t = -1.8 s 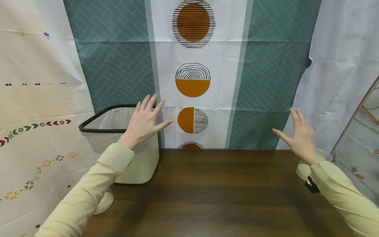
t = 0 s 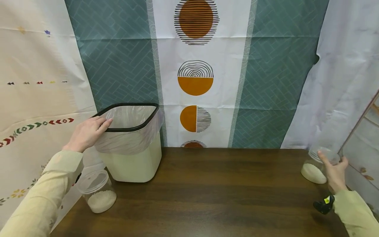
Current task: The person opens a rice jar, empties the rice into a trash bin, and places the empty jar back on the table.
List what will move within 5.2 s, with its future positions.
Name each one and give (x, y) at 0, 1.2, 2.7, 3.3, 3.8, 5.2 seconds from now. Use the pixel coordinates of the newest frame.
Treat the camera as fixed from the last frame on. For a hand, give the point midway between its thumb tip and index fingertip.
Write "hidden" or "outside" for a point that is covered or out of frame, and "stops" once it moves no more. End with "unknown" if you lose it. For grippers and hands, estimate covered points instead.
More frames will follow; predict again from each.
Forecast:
pale green trash bin with black rim and liner: (127, 143) (128, 143) (144, 140) (147, 140) (151, 139) (161, 137)
clear plastic rice jar: (319, 165) (313, 162) (280, 144) (275, 144) (269, 144) (259, 147)
clear plastic screw lid: (324, 155) (318, 153) (287, 133) (281, 131) (275, 130) (262, 133)
left hand: (108, 123) (103, 127) (125, 124) (128, 123) (129, 125) (150, 125)
right hand: (333, 156) (317, 158) (285, 140) (278, 139) (272, 138) (261, 142)

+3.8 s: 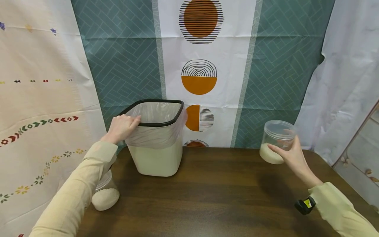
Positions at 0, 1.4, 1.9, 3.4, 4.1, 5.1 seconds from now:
pale green trash bin with black rim and liner: (155, 138) (165, 136) (170, 136) (190, 136) (201, 137) (213, 137)
clear plastic rice jar: (276, 143) (266, 146) (264, 146) (257, 149) (252, 150) (249, 151)
clear plastic screw lid: (280, 130) (267, 133) (263, 133) (254, 138) (248, 140) (245, 142)
left hand: (134, 124) (154, 123) (160, 123) (184, 123) (196, 124) (211, 124)
right hand: (276, 137) (265, 141) (262, 142) (255, 145) (249, 147) (246, 148)

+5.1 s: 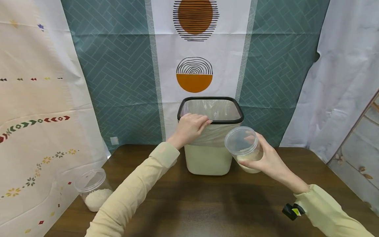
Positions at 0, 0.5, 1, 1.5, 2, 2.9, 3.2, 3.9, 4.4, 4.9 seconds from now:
clear plastic rice jar: (245, 150) (240, 151) (235, 153) (229, 156) (225, 159) stops
clear plastic screw lid: (241, 141) (235, 142) (229, 144) (223, 149) (217, 152) (217, 151) (217, 150) (216, 147) stops
left hand: (207, 123) (210, 123) (212, 124) (214, 122) (213, 130) (211, 152) (212, 151) (213, 149) (213, 147) (213, 144)
right hand: (243, 147) (237, 148) (231, 151) (227, 154) (221, 158) (220, 157) stops

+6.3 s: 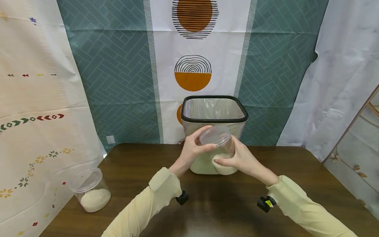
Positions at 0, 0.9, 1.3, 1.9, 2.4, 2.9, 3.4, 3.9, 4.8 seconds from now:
clear plastic rice jar: (221, 151) (221, 150) (225, 151) (224, 154) (225, 155) (224, 155) (224, 152) (225, 151) (230, 152)
right hand: (216, 149) (217, 148) (220, 148) (221, 151) (220, 152) (220, 152) (219, 150) (222, 150) (225, 151)

